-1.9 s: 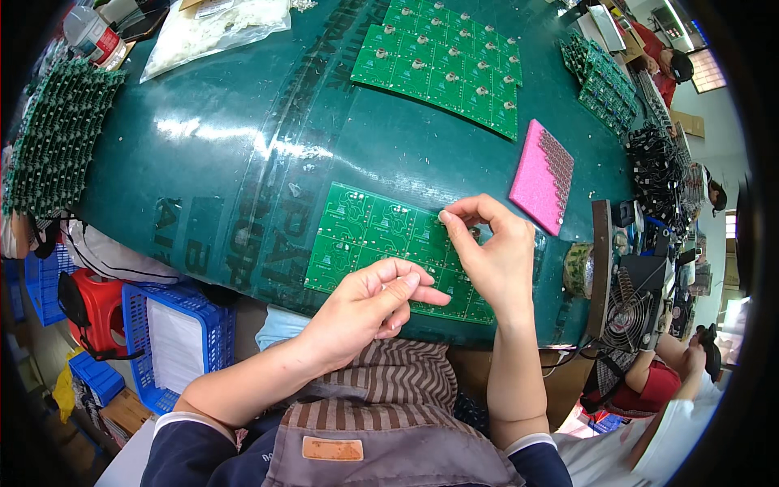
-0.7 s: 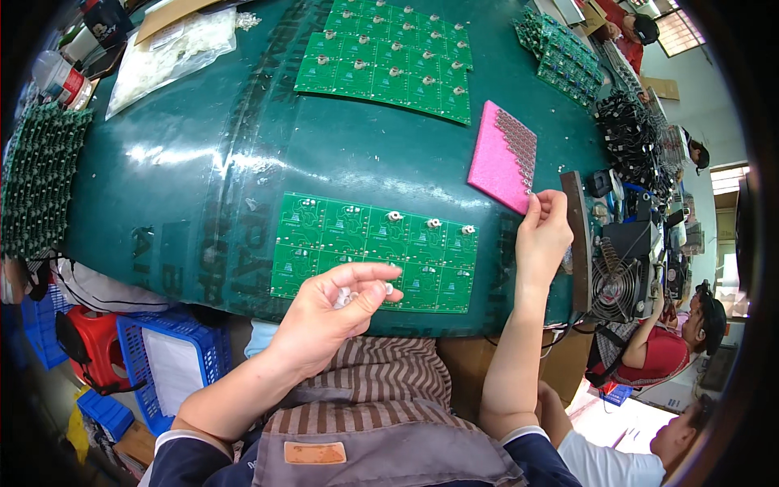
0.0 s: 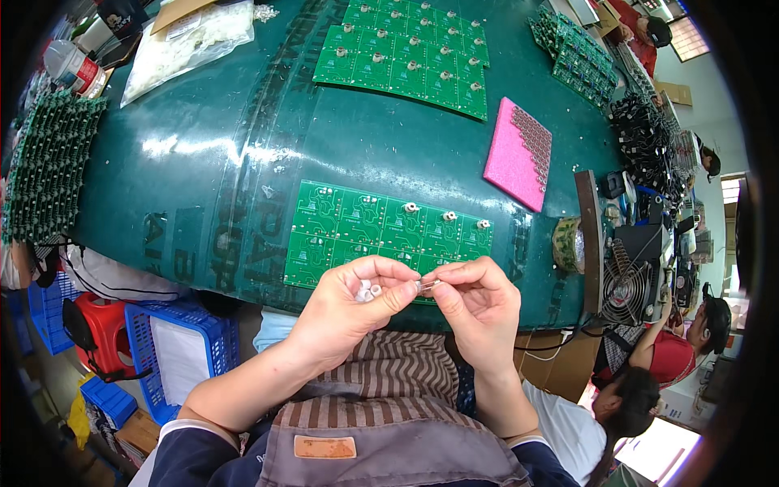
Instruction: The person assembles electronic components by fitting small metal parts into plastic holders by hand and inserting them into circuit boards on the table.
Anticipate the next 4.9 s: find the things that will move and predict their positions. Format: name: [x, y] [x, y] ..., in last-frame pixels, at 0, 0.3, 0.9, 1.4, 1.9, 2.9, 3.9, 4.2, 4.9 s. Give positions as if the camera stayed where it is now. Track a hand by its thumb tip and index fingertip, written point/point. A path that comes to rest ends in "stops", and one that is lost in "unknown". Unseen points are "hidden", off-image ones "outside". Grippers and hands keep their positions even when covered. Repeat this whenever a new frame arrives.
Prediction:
handful of white plastic holders: [366, 291] [368, 293] [382, 304] hidden hidden [393, 297] [399, 330] [394, 327] [382, 320]
small metal component: [428, 285] [428, 290] [480, 262] [474, 249] [476, 271] [461, 295] [478, 265] stops
white plastic holder: [417, 286] [420, 290] [443, 222] [443, 221] [458, 272] [456, 297] [478, 265] stops
left hand: [414, 285]/[414, 278] [416, 291]/[414, 280] [419, 296]/[424, 299] [442, 228]/[435, 216] [449, 277]/[451, 261] [445, 299]/[440, 296] [410, 304]/[424, 306] [414, 298]/[431, 302] [387, 277]/[407, 302]
right hand: [436, 290]/[442, 279] [429, 296]/[437, 287] [486, 270]/[489, 264] [477, 256]/[479, 246] [476, 276]/[474, 263] [459, 303]/[465, 295] [488, 267]/[492, 263] [488, 270]/[492, 266] [489, 265]/[493, 258]

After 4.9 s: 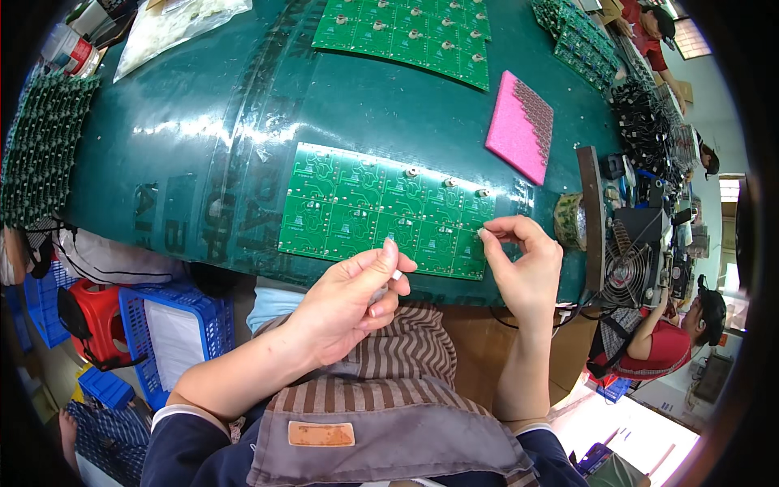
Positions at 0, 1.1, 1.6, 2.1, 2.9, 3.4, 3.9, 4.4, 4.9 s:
handful of white plastic holders: [382, 290] [368, 278] [376, 281] [384, 277] [380, 278] [387, 296] [382, 298] hidden hidden
small metal component: hidden hidden [545, 163] [470, 264] [438, 260] [448, 225] [447, 227] [450, 229] hidden
left hand: [387, 243]/[409, 271] [406, 270]/[417, 264] [416, 274]/[427, 265] [421, 270]/[429, 261] [419, 269]/[428, 260] [395, 256]/[419, 264] [388, 251]/[408, 263] [402, 261]/[420, 256] [347, 214]/[373, 222]
right hand: [491, 236]/[495, 229] [490, 241]/[500, 236] [549, 164]/[552, 167] [476, 268]/[491, 259] [450, 265]/[454, 260] [462, 227]/[464, 222] [462, 232]/[463, 226] [462, 236]/[466, 233] [497, 238]/[496, 229]

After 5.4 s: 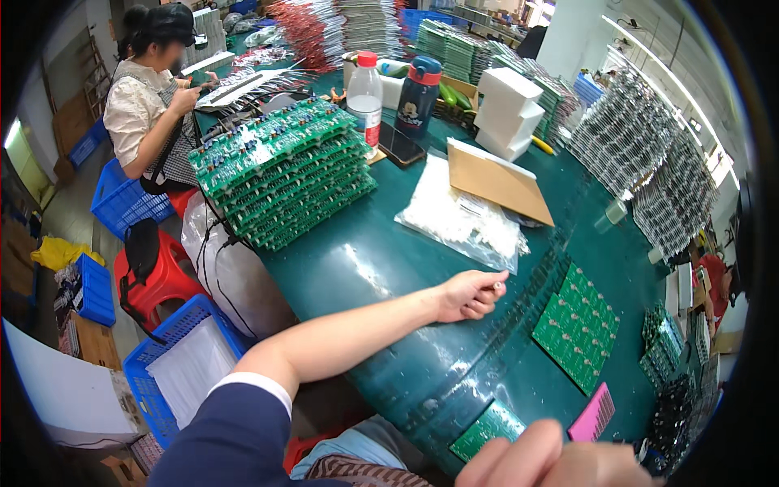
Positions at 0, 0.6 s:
left hand: [505, 270]/[490, 291] [488, 263]/[486, 276]

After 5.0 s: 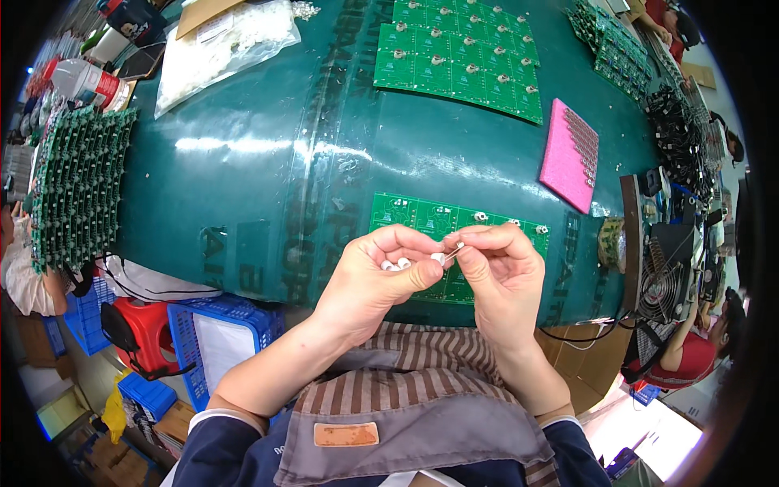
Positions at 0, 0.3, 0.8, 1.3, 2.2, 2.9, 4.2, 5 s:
handful of white plastic holders: [394, 264] [387, 266] hidden hidden hidden [371, 280] [371, 286] [373, 298]
small metal component: [456, 248] [439, 255] [439, 210] [438, 202] [437, 207] [425, 208] [425, 208] hidden
small metal component: hidden hidden hidden hidden hidden hidden [430, 279] [407, 196]
left hand: [434, 265]/[436, 247] [427, 266]/[426, 251] [411, 263]/[419, 252] [394, 258]/[408, 248] [376, 244]/[404, 256] [408, 277]/[419, 263] [421, 286]/[420, 265] [371, 258]/[388, 255]
right hand: [460, 253]/[466, 245] [449, 260]/[454, 250] [459, 215]/[460, 209] [458, 201]/[459, 195] [458, 211]/[459, 205] [572, 139]/[580, 136] [436, 280]/[438, 273] [419, 193]/[419, 184]

